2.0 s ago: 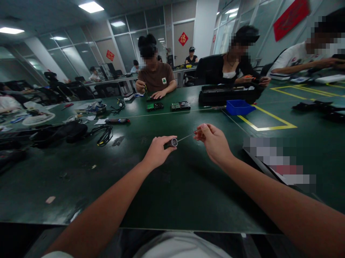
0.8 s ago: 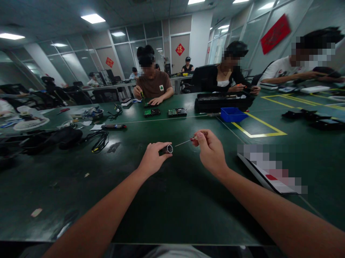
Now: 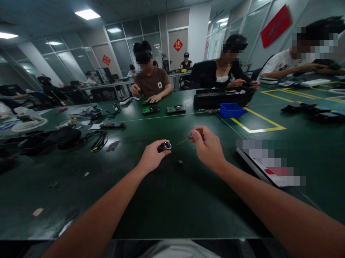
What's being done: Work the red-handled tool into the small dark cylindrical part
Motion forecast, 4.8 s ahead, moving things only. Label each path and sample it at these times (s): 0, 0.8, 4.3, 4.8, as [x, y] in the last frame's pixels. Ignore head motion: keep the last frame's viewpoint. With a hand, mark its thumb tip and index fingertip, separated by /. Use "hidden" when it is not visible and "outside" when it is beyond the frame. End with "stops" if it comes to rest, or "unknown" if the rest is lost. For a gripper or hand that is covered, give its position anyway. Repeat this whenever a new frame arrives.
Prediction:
small dark cylindrical part: [164, 146] [176, 159] hidden hidden
left hand: [169, 152]/[169, 141] [183, 162]/[184, 158] unknown

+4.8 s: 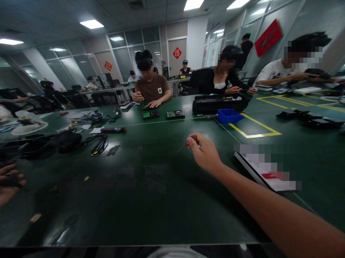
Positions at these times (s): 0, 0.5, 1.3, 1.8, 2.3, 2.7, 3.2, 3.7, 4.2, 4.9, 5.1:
small dark cylindrical part: hidden [42, 167] [167, 152] stops
red-handled screwdriver: [188, 144] [187, 144] [186, 146] [184, 147] [184, 146] [185, 148] [184, 148] [183, 150] [186, 143] stops
right hand: [188, 138]/[186, 141] [187, 139]/[185, 142] [179, 148]/[182, 148] [185, 145]/[183, 141] [185, 144]/[184, 141] [181, 147]/[188, 151] [183, 148]/[182, 145] [183, 146]/[179, 149] [191, 136]/[187, 140] [190, 137]/[187, 141] [187, 141]/[185, 143]

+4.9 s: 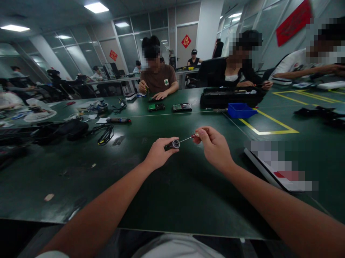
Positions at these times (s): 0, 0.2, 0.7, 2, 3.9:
small dark cylindrical part: [172, 145] [173, 146] [172, 145] [180, 162] [42, 156]
red-handled screwdriver: [194, 136] [193, 138] [193, 137] [199, 131] [198, 134]
small round metal insert: [176, 144] [177, 145] [176, 144] [186, 175] hidden
left hand: [177, 150]/[179, 139] [178, 151]/[179, 140] [177, 150]/[179, 139] [186, 167]/[190, 163] [39, 152]/[42, 152]
right hand: [199, 129]/[195, 133] [196, 134]/[193, 135] [197, 132]/[194, 132] [204, 126]/[200, 127] [202, 127]/[197, 130]

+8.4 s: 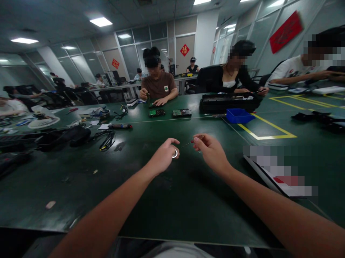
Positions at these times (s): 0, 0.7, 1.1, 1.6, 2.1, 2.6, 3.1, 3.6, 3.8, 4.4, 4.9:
red-handled screwdriver: [194, 140] [192, 144] [192, 143] [191, 145] [190, 147] [191, 146] [195, 142] [192, 143] [191, 145] [191, 144] [196, 140]
left hand: [174, 151]/[179, 144] [178, 157]/[180, 147] [178, 154]/[178, 145] [177, 154]/[178, 144] [177, 154]/[177, 145] [178, 156]/[179, 146] stops
right hand: [194, 137]/[192, 140] [194, 139]/[191, 140] [195, 139]/[193, 140] [193, 139]/[195, 145] [190, 146]/[191, 146] [193, 142]/[189, 142] [200, 133]/[197, 139] [194, 138]/[195, 144] [193, 142]/[194, 144] [195, 140]/[192, 139] [203, 132]/[198, 136]

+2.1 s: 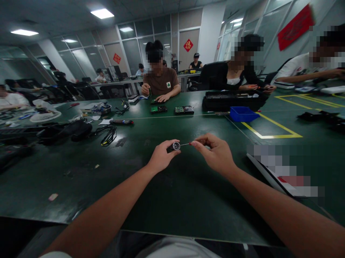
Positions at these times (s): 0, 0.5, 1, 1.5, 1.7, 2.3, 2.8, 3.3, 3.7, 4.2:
red-handled screwdriver: [192, 144] [194, 143] [198, 139] [196, 140] [195, 141] [194, 140] [199, 137] [194, 144] stops
right hand: [193, 143]/[194, 143] [197, 139]/[192, 139] [204, 130]/[200, 136] [198, 135]/[199, 141] [196, 139]/[197, 141] [199, 136]/[195, 136] [207, 129]/[202, 133] [194, 139]/[202, 147] [193, 144]/[192, 144] [195, 142]/[191, 139]

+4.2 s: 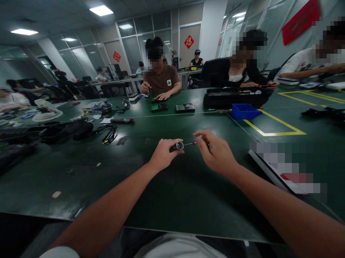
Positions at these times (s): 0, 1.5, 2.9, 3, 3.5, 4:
red-handled screwdriver: [195, 143] [196, 138] [201, 138] [200, 137] [195, 142] [196, 142]
right hand: [197, 140]/[192, 137] [200, 133]/[198, 135] [207, 128]/[203, 134] [206, 129]/[202, 134] [196, 136]/[198, 139] [199, 138]/[196, 137]

